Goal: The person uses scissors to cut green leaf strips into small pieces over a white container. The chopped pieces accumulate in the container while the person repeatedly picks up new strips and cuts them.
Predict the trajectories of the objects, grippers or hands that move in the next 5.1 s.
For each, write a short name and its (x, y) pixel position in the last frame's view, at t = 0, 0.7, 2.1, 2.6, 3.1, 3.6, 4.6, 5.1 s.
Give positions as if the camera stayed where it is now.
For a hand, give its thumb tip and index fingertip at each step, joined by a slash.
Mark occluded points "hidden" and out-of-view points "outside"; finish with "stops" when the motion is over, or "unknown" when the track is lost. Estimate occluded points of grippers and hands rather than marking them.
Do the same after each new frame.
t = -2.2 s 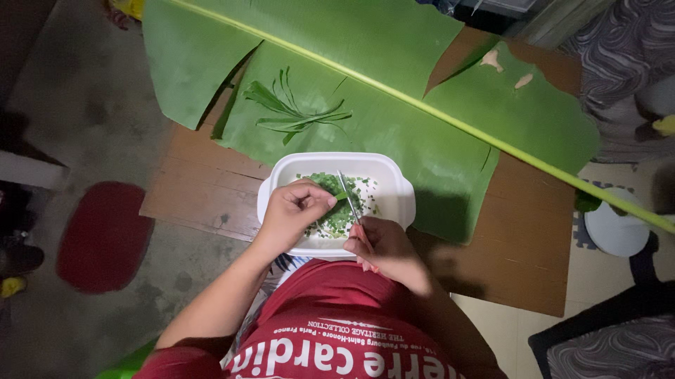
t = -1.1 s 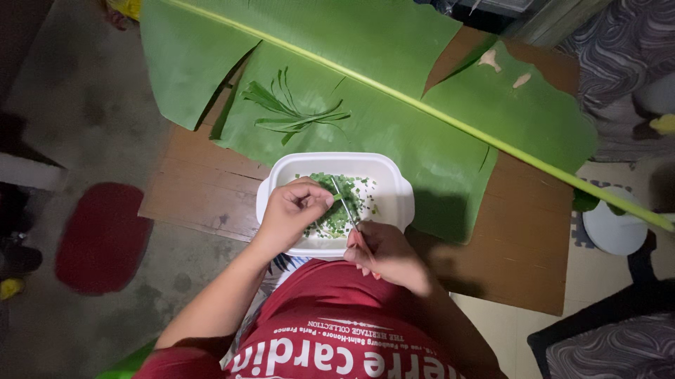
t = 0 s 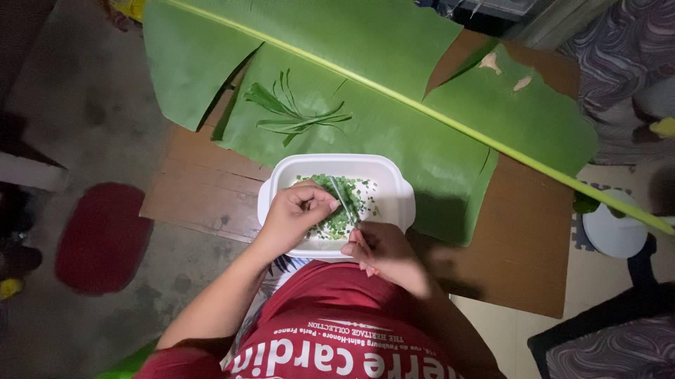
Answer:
orange-handled scissors: (352, 223) (357, 222) (358, 224) (358, 226) (359, 220) (363, 213) (369, 206) (381, 201)
long green leaf strips: hidden hidden (272, 103) (247, 96) (260, 127) (271, 153) (330, 188) (338, 215)
left hand: (332, 207)/(333, 207) (308, 179)/(307, 176) (287, 101)/(280, 101) (268, 76)/(264, 74) (297, 118)/(295, 110) (286, 155)/(286, 147) (322, 190)/(327, 189) (338, 225)/(338, 222)
right hand: (343, 248)/(353, 253) (346, 247)/(353, 240) (346, 245)/(350, 241) (346, 248)/(348, 243) (350, 247)/(351, 242) (352, 239)/(350, 234) (353, 228)/(354, 221) (351, 221)/(356, 213)

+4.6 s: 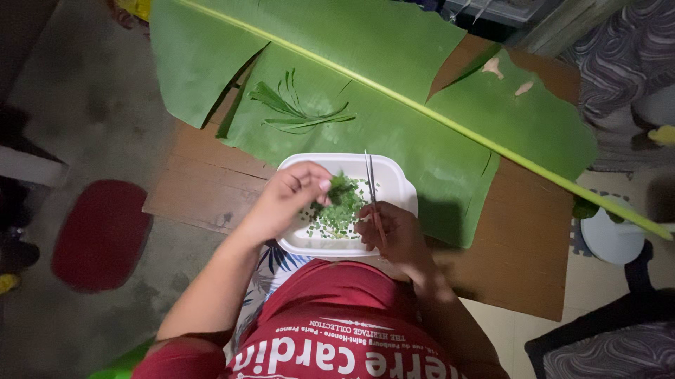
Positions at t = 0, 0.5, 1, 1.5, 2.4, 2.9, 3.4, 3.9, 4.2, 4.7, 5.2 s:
orange-handled scissors: (374, 204) (386, 200) (382, 205) (371, 213) (373, 213) (372, 218) stops
long green leaf strips: (336, 185) (343, 213) (331, 196) (341, 192) stops
left hand: (329, 187)/(333, 187) (345, 222)/(344, 219) (321, 201)/(326, 202) (327, 196)/(330, 198) (334, 199)/(337, 201) (330, 196)/(332, 199) (330, 195)/(334, 197) (332, 196)/(335, 200) (331, 195)/(334, 199) (334, 196)/(337, 199) (336, 199)/(337, 200)
right hand: (358, 226)/(359, 219) (357, 219)/(361, 211) (371, 233)/(365, 215) (362, 246)/(358, 233) (362, 238)/(358, 233) (362, 244)/(360, 241) (359, 242)/(358, 241) (356, 240)/(358, 244) stops

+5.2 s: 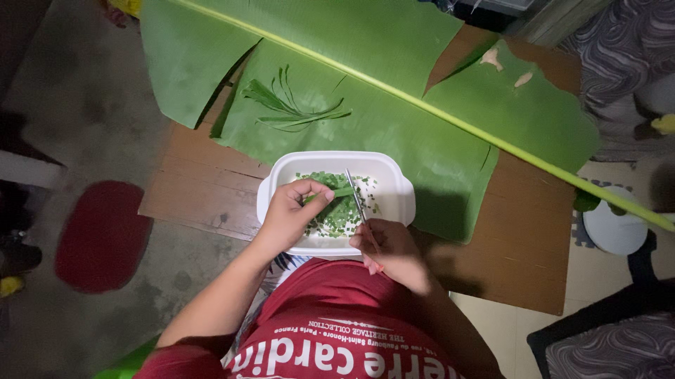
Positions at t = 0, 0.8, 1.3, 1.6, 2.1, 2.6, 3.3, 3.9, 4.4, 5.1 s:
orange-handled scissors: (362, 216) (365, 210) (377, 204) (380, 204) (378, 201) (362, 218) stops
long green leaf strips: (337, 193) (332, 226) (325, 209) (329, 209) (321, 194) (322, 182) (323, 185) (326, 187) (329, 188) (332, 190)
left hand: (330, 197)/(331, 198) (333, 231)/(335, 229) (299, 208)/(301, 204) (306, 208)/(309, 202) (309, 199)/(312, 196) (306, 187)/(306, 189) (310, 190)/(309, 194) (315, 191)/(316, 194) (319, 193)/(319, 197) (323, 195)/(323, 199)
right hand: (351, 242)/(357, 246) (352, 232)/(357, 242) (360, 223)/(361, 228) (361, 222)/(363, 229) (362, 225)/(361, 223) (349, 242)/(351, 241) (354, 240)/(355, 242) (351, 233)/(354, 239) (349, 230)/(354, 237) (350, 237)/(355, 243)

